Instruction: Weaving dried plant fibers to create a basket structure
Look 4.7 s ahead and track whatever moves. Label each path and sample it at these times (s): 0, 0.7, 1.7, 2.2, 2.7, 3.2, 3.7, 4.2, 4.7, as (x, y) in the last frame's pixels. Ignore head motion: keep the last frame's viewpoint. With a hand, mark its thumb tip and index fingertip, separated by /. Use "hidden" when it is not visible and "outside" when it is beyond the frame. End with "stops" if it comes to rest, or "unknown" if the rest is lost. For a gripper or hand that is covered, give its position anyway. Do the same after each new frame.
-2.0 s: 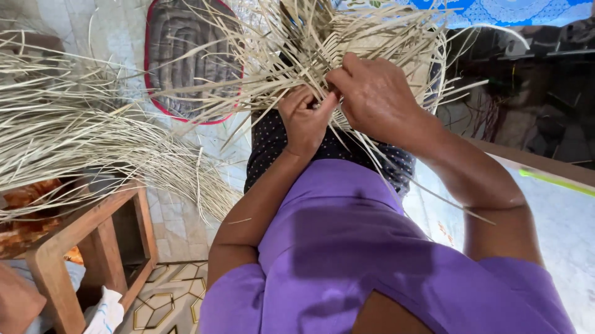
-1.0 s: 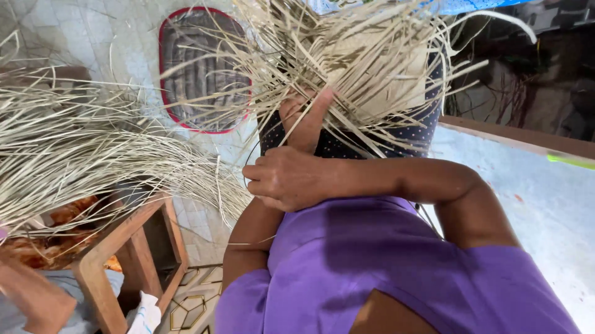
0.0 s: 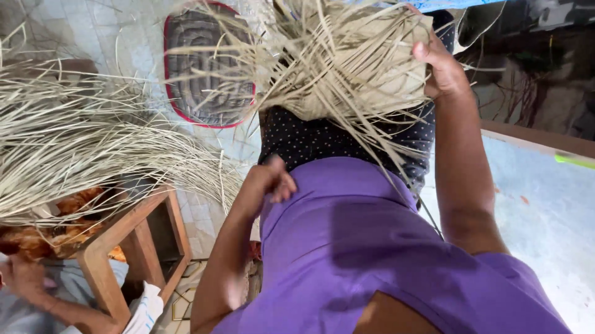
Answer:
partly woven straw basket: (353, 58) (350, 67) (362, 46) (359, 50) (353, 55) (347, 49) stops
left hand: (277, 160)/(291, 189) (305, 100)/(305, 98) (311, 92)/(311, 90) (307, 96)/(312, 96) (315, 101)/(319, 93) (313, 95)/(320, 89) (312, 96)/(320, 92) (313, 96)/(319, 88) (316, 97)/(319, 93)
right hand: (417, 53)/(405, 10) (414, 61)/(420, 33) (429, 71)/(424, 52) (433, 66)/(438, 50) (386, 127)/(388, 111) (330, 110)/(340, 109) (339, 103)/(348, 104) (325, 85)/(324, 88) (326, 76)/(325, 80)

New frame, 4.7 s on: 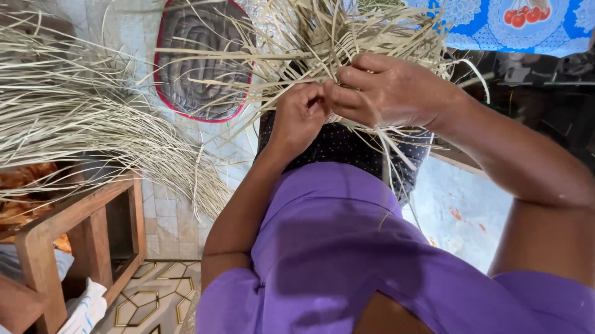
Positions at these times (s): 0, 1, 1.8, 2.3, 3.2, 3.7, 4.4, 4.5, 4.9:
right hand: (342, 87)/(341, 91) (324, 61)/(336, 66) (343, 81)/(329, 91) (344, 72)/(360, 93) (325, 80)/(329, 85) (325, 85)/(328, 90) (338, 115)/(337, 112) (339, 112)/(341, 113) (445, 138)/(406, 137)

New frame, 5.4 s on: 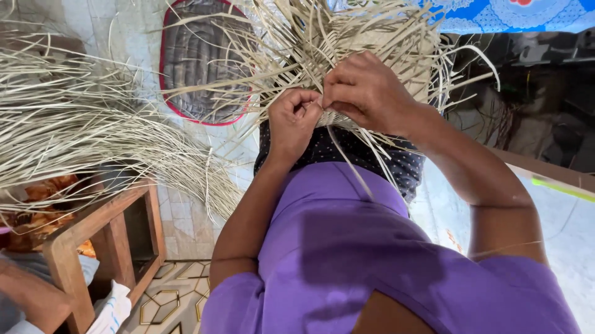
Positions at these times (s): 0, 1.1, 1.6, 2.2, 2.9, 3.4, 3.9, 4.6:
left hand: (317, 108)/(320, 104) (317, 101)/(316, 104) (317, 104)/(318, 101) (316, 102)/(315, 98) (315, 102)/(315, 106) (311, 98)/(313, 99) (309, 98)/(313, 102) (322, 100)/(314, 117)
right hand: (325, 106)/(331, 105) (314, 70)/(314, 73) (319, 64)/(317, 69) (325, 85)/(320, 77) (320, 80)/(325, 81) (331, 112)/(330, 113) (334, 116)/(327, 113) (330, 102)/(332, 100)

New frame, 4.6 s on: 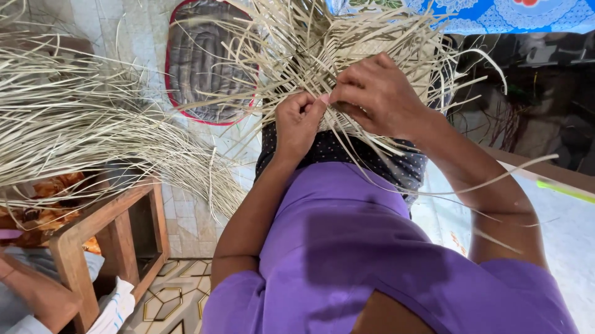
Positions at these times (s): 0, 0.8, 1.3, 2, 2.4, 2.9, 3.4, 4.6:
left hand: (324, 100)/(317, 117) (330, 107)/(328, 114) (325, 101)/(320, 117) (325, 101)/(325, 113) (328, 100)/(323, 111) (327, 103)/(327, 109) (324, 96)/(325, 94) (331, 95)/(332, 92)
right hand: (333, 103)/(335, 100) (326, 88)/(323, 91) (337, 97)/(342, 96) (329, 83)/(329, 84) (325, 76)/(334, 79) (325, 81)/(328, 84) (343, 103)/(340, 108) (319, 67)/(328, 75)

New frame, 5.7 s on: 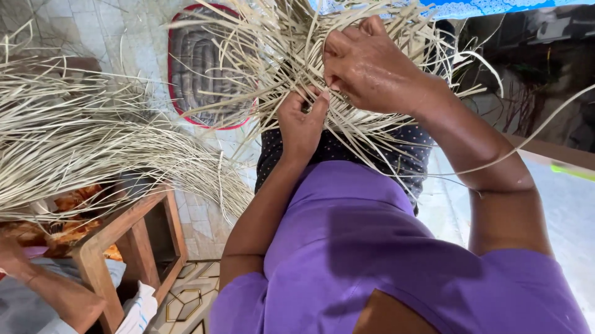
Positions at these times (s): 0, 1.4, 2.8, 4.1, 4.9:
partly woven straw basket: (351, 59) (351, 59) (350, 58) (411, 86) (398, 80)
left hand: (325, 98)/(322, 93) (324, 95)/(322, 94) (327, 83)/(331, 88) (372, 101)/(373, 90) (371, 104)/(344, 113)
right hand: (334, 80)/(338, 84) (336, 82)/(330, 88) (322, 66)/(326, 68) (496, 170)/(489, 172) (372, 101)/(370, 91)

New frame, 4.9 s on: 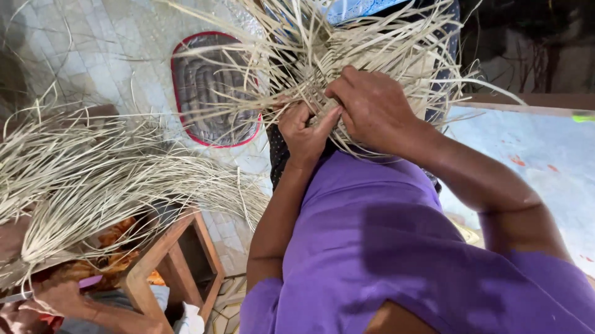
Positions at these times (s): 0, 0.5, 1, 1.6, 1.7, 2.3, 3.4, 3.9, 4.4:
partly woven straw basket: (363, 79) (365, 72) (359, 74) (358, 72) (352, 71) (350, 66) (340, 72) (333, 84) (333, 89)
left hand: (341, 106)/(318, 119) (315, 98)/(307, 129) (329, 109)/(316, 120) (316, 109)/(318, 112) (314, 108)/(317, 112) (313, 105)/(316, 115) (278, 162)/(276, 169) (293, 121)/(292, 121) (294, 134)/(295, 136)
right hand: (342, 102)/(338, 94) (321, 108)/(327, 113) (341, 97)/(344, 105) (281, 140)/(284, 135) (262, 159)/(274, 164) (250, 237)/(250, 238) (406, 51)/(386, 29) (390, 76)/(384, 39) (391, 88)/(387, 56)

